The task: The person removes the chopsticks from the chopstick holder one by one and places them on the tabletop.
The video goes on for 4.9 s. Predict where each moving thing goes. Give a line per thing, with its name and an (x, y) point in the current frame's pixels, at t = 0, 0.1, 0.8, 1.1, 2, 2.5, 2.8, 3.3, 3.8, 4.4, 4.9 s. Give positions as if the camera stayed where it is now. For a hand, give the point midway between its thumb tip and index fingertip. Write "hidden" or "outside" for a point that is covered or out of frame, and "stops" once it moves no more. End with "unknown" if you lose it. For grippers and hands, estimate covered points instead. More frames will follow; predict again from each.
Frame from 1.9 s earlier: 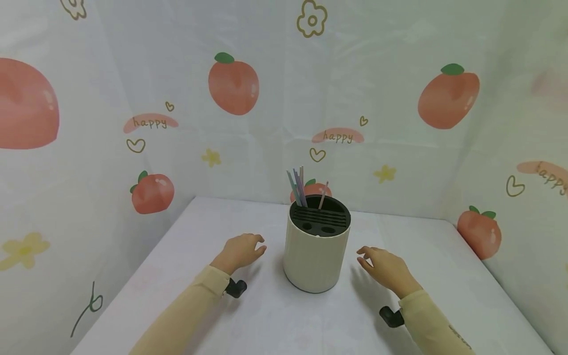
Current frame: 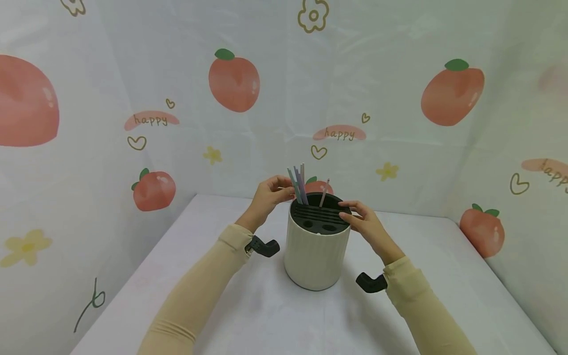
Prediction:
pale green chopstick: hidden hidden (297, 187) (294, 174) (258, 247) (259, 269) stops
left hand: (291, 189) (292, 188) (293, 187) (288, 163) (258, 210) (261, 242) (262, 246) (262, 247) (262, 238) (279, 180) (290, 187)

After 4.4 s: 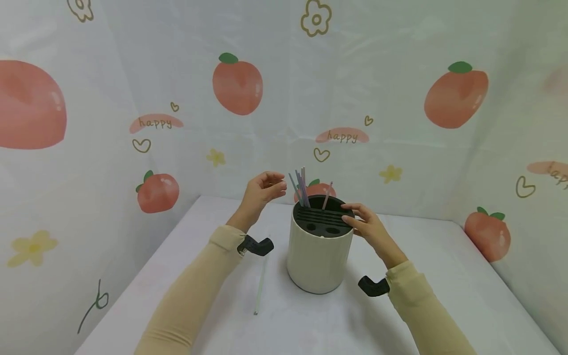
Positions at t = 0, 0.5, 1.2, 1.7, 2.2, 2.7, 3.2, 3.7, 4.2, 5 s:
light blue chopstick: (296, 190) (297, 190) (296, 190) (292, 177) (251, 170) (252, 259) (251, 273) stops
left hand: (282, 182) (292, 189) (294, 193) (283, 164) (239, 142) (253, 229) (253, 247) (256, 250) (256, 250) (266, 208)

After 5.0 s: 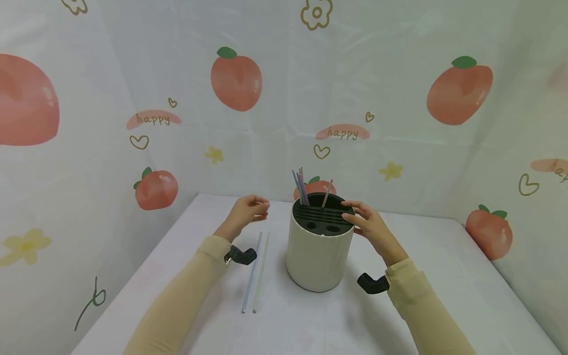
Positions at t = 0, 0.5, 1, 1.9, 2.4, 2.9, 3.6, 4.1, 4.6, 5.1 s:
light blue chopstick: (298, 187) (298, 187) (298, 187) (297, 169) (251, 154) (238, 250) (241, 270) stops
left hand: (265, 206) (294, 185) (296, 191) (290, 159) (238, 130) (241, 217) (246, 245) stops

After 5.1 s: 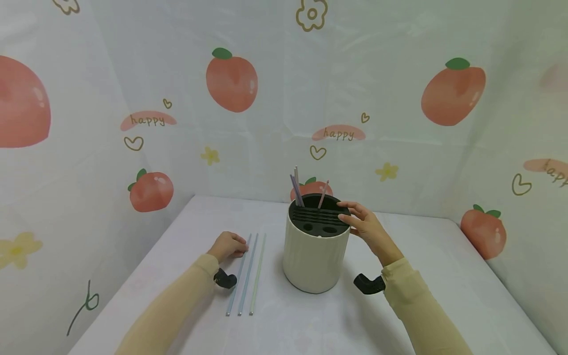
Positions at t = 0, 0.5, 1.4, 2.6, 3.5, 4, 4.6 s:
lavender chopstick: (296, 190) (296, 190) (296, 190) (285, 169) (227, 255) (230, 274) (230, 276)
left hand: (243, 248) (261, 203) (291, 189) (275, 154) (229, 216) (235, 245) (237, 249)

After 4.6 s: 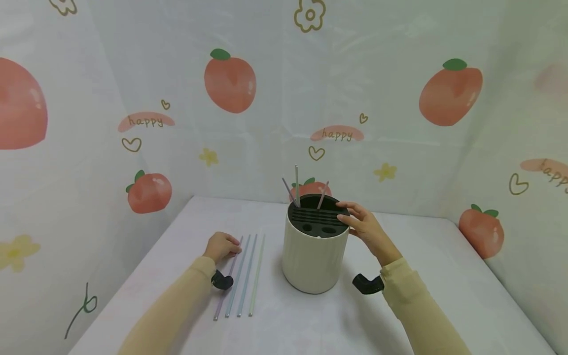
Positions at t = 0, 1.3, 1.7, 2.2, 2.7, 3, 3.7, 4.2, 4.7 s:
lavender chopstick: (289, 191) (289, 191) (289, 191) (290, 191) (290, 191) (292, 188) (250, 157) (226, 239) (217, 274)
left hand: (236, 250) (249, 211) (275, 191) (290, 195) (292, 197) (291, 191) (234, 129) (226, 208) (222, 247)

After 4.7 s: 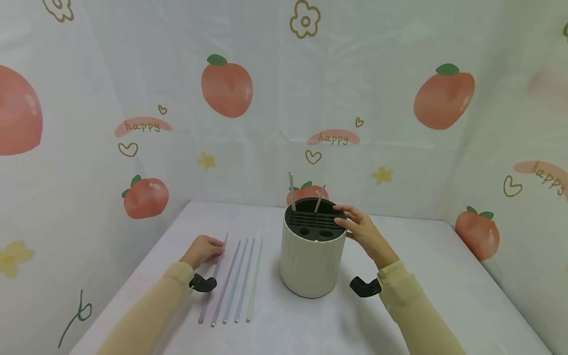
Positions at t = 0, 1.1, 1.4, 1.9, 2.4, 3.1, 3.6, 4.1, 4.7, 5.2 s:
pale green chopstick: (292, 191) (292, 191) (292, 191) (292, 191) (292, 191) (294, 192) (292, 185) (238, 148) (211, 247) (207, 278)
left hand: (219, 252) (223, 258) (223, 256) (238, 198) (281, 193) (292, 200) (288, 186) (226, 131) (213, 220) (212, 254)

